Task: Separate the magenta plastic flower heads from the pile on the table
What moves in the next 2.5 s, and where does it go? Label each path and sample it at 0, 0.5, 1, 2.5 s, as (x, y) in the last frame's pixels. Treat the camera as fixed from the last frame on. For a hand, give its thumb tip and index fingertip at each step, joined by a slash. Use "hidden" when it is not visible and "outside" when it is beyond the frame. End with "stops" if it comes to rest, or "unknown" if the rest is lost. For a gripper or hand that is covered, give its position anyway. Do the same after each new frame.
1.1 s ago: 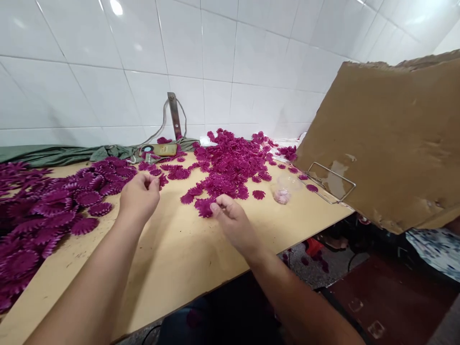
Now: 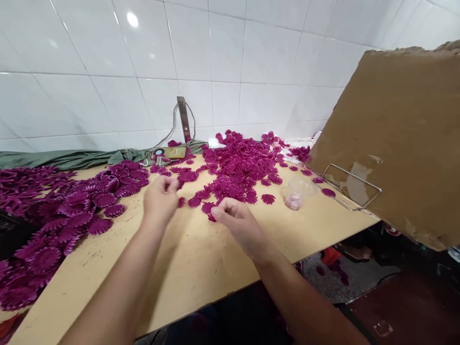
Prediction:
magenta plastic flower head: (213, 216) (206, 197) (205, 203) (192, 199)
left hand: (183, 186)/(184, 190) (208, 200)/(209, 190) (207, 199)/(205, 197) (197, 197)/(192, 195)
right hand: (212, 205)/(222, 215) (207, 194)/(208, 202) (202, 192)/(204, 206) (193, 196)/(199, 210)

